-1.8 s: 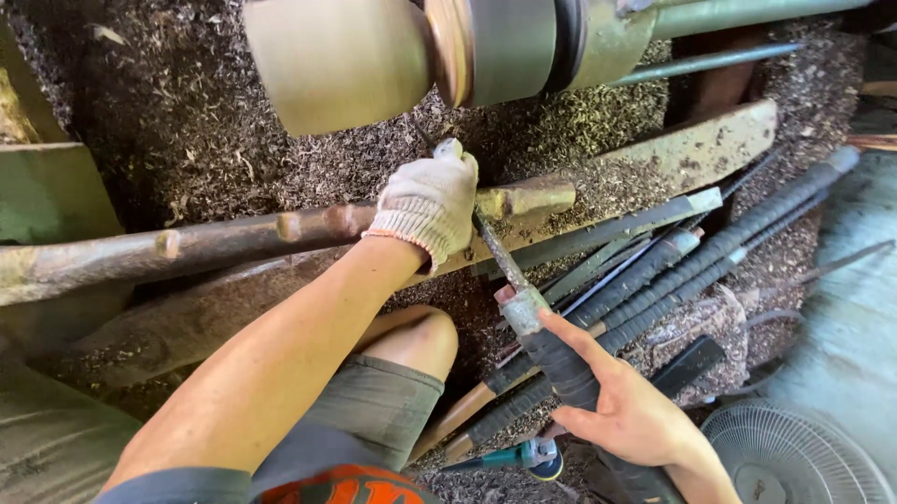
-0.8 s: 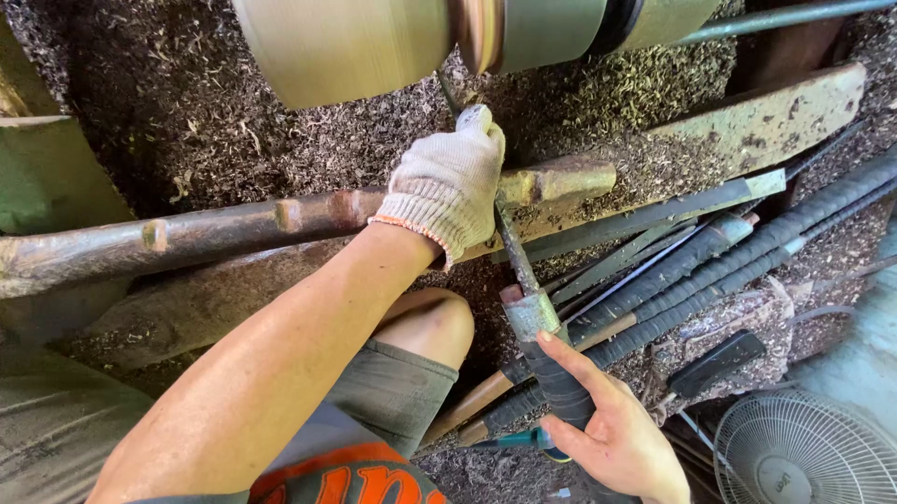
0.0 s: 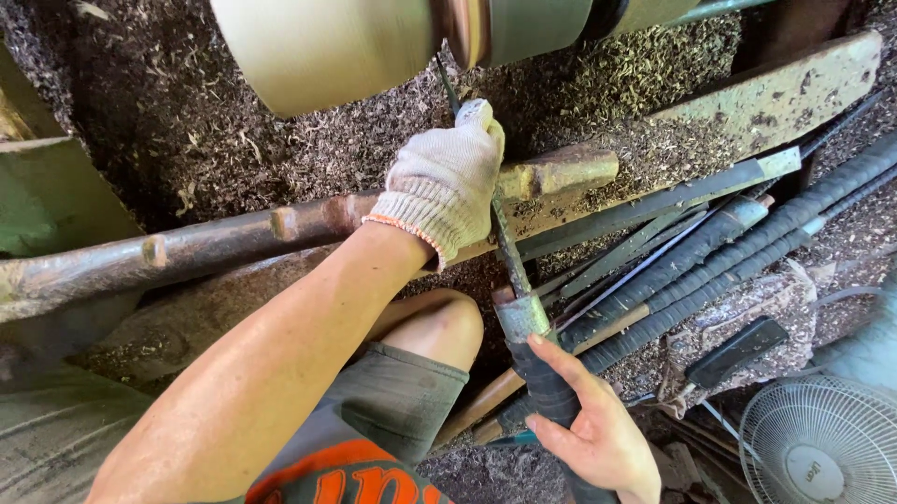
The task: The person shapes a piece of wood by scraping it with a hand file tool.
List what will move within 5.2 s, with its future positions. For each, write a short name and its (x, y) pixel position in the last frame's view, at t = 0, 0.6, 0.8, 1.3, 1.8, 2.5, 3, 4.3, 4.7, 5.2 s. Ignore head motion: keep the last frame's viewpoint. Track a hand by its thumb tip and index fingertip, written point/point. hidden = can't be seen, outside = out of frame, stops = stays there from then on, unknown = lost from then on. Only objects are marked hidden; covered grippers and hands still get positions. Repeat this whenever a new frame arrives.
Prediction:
long turning chisel with black wrapped handle: (523, 316) (512, 312) (514, 347) (491, 425) (450, 392) (427, 360) (395, 326) (421, 315) (437, 306) (449, 293)
long metal tool rest bar with holes: (259, 231) (259, 231) (259, 231) (259, 231) (225, 238) (116, 271) outside stops
left hand: (467, 205)/(466, 147) (469, 176)/(478, 146) (480, 191)/(530, 132) (452, 110)/outside (309, 210)/(250, 77) (281, 260)/(281, 210) (382, 207)/(407, 192) (363, 234)/(357, 204) stops
right hand: (533, 424)/(534, 343) (522, 416)/(528, 331) (528, 463)/(535, 371) (477, 487)/(515, 442) (437, 502)/(485, 391) (460, 477)/(458, 399) (355, 463)/(416, 363) (419, 455)/(463, 348) (456, 445)/(481, 336) (480, 433)/(499, 322)

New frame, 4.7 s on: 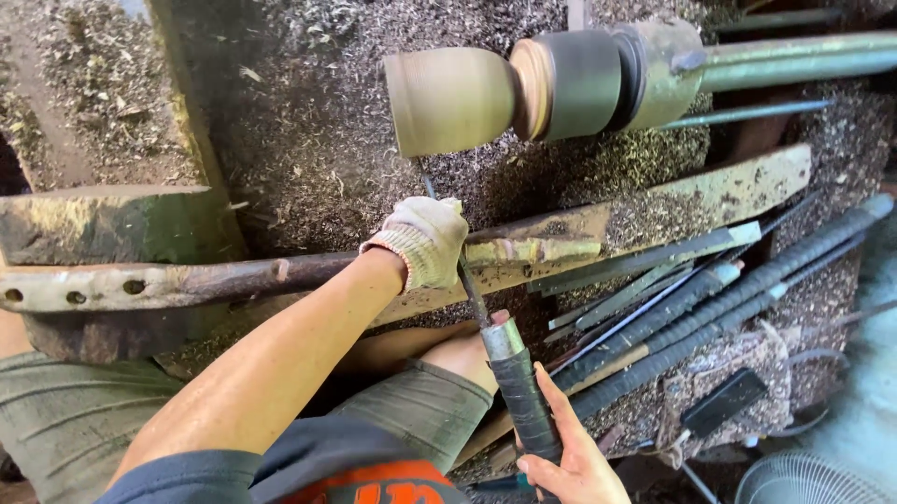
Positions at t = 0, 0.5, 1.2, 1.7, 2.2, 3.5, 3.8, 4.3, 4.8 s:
long turning chisel with black wrapped handle: (502, 339) (513, 328) (416, 426) (412, 391) (418, 392) (416, 385) (400, 388) (409, 386) (422, 384)
long metal tool rest bar with holes: (287, 273) (287, 273) (221, 307) (37, 419) stops
left hand: (444, 272)/(438, 245) (437, 269)/(434, 248) (426, 298)/(434, 278) (408, 303)/(424, 275) (398, 301)/(406, 271) (394, 292)/(403, 273) (392, 292)/(405, 265) (384, 292)/(390, 266) (392, 293)/(395, 262)
right hand: (522, 468)/(535, 369) (543, 456)/(553, 356) outside/(453, 445) outside/(427, 430) outside/(431, 434) outside/(423, 427) outside/(412, 427) outside/(426, 427) outside/(445, 423)

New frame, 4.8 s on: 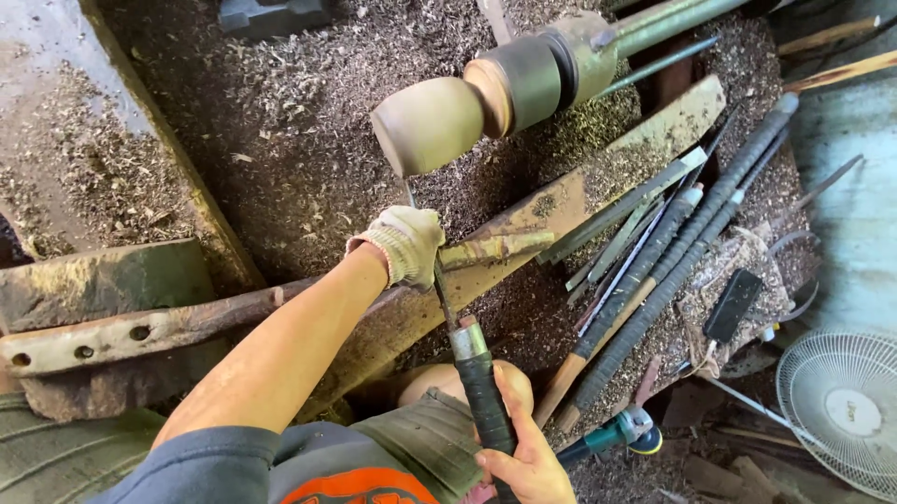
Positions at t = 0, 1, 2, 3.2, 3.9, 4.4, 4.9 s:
long turning chisel with black wrapped handle: (468, 342) (442, 352) (472, 341) (443, 353) (466, 349) (474, 347) (455, 351)
left hand: (416, 275)/(409, 252) (410, 278)/(409, 254) (419, 290)/(401, 261) (413, 290)/(412, 256) (419, 291)/(413, 256) (423, 294)/(414, 255) (413, 291)/(405, 258)
right hand: (481, 458)/(500, 372) (426, 474)/(465, 391) (494, 453)/(504, 370) (428, 477)/(469, 393) (476, 468)/(496, 383) (491, 457)/(505, 371) (454, 469)/(484, 386)

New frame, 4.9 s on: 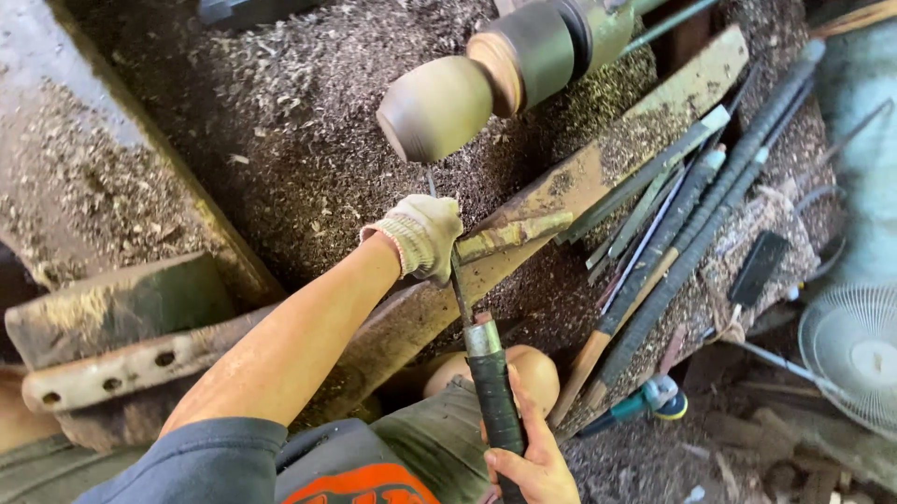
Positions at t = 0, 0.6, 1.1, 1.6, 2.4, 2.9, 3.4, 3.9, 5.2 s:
long turning chisel with black wrapped handle: (482, 339) (466, 346) (482, 338) (491, 333) (469, 359) (446, 366) (455, 363) (461, 357) (444, 364)
long metal tool rest bar with holes: (252, 325) (252, 325) (252, 325) (252, 325) (293, 332) (363, 311) stops
left hand: (436, 280)/(425, 246) (429, 281)/(427, 248) (438, 279)/(429, 239) (443, 285)/(429, 243) (435, 291)/(436, 258) (418, 286)/(421, 253) (425, 286)/(421, 255) stops
right hand: (489, 456)/(512, 371) (459, 463)/(494, 380) (496, 457)/(515, 370) (510, 442)/(526, 361) (461, 478)/(494, 395) (418, 497)/(465, 406) (436, 490)/(474, 404) (454, 483)/(486, 395) (414, 493)/(462, 411)

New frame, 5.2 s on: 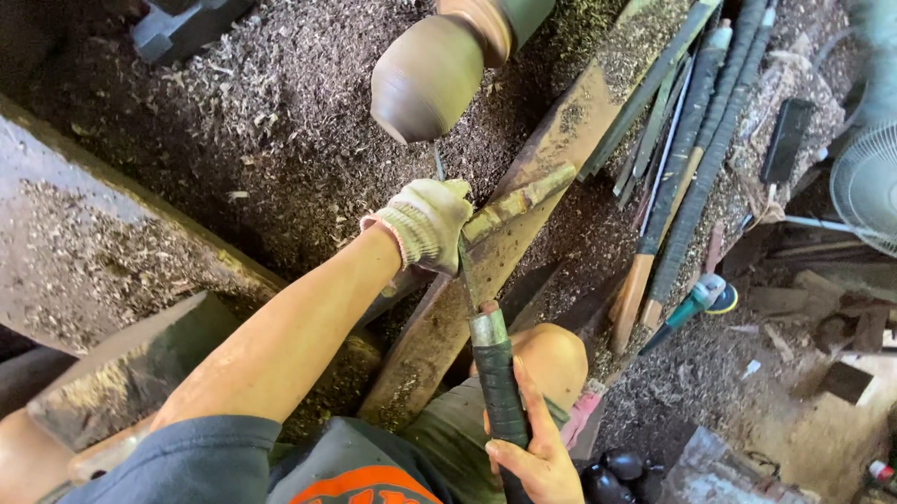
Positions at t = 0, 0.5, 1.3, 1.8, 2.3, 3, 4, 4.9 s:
long turning chisel with black wrapped handle: (488, 328) (492, 323) (500, 317) (510, 324) (511, 324) (498, 320) (496, 320) (494, 309)
long metal tool rest bar with holes: (392, 291) (392, 291) (392, 291) (306, 308) (252, 349) stops
left hand: (451, 261)/(440, 223) (445, 266)/(432, 231) (447, 267)/(431, 228) (457, 178)/(432, 193) (444, 233)/(445, 217) (439, 244)/(444, 215) (432, 245)/(427, 224) (433, 243)/(427, 215)
right hand: (490, 451)/(516, 366) (505, 442)/(525, 359) (526, 426)/(535, 344) (545, 449)/(548, 363) (526, 453)/(543, 366) (521, 442)/(538, 353) (514, 440)/(529, 351) (526, 426)/(533, 343)

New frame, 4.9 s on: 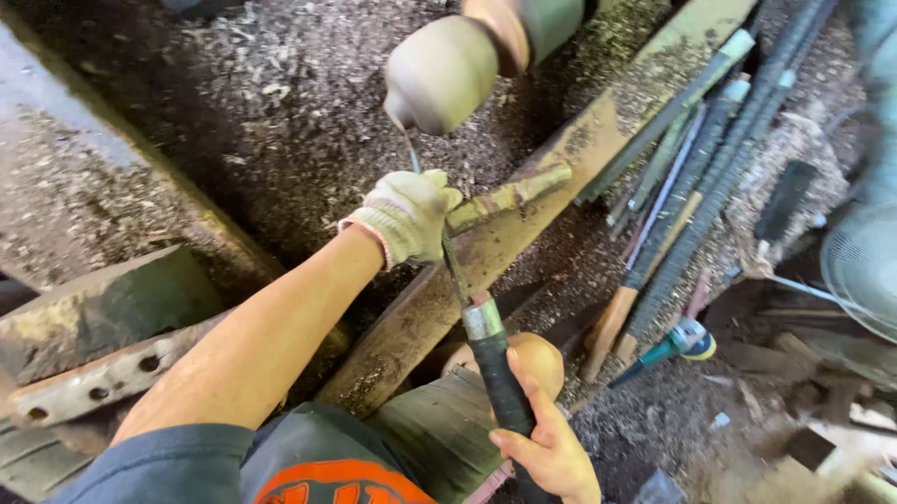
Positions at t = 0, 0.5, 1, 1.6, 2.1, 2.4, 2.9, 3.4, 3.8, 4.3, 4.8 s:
long turning chisel with black wrapped handle: (482, 319) (480, 322) (483, 317) (479, 316) (489, 313) (487, 317) (489, 314) (492, 320) (483, 325) (490, 318) (501, 314)
left hand: (433, 244)/(432, 214) (442, 235)/(447, 209) (431, 234)/(429, 220) (429, 247)/(447, 205) (437, 239)/(450, 201) (439, 238)/(448, 204) (424, 247)/(437, 210) (451, 246)/(450, 201) (442, 260)/(442, 228) stops
right hand: (494, 442)/(515, 360) (484, 441)/(509, 365) (494, 434)/(513, 358) (488, 436)/(511, 355) (504, 434)/(524, 354) (500, 439)/(520, 356) (511, 437)/(529, 353) (493, 449)/(520, 360) (481, 440)/(514, 363) (506, 437)/(523, 353) (520, 429)/(533, 342)

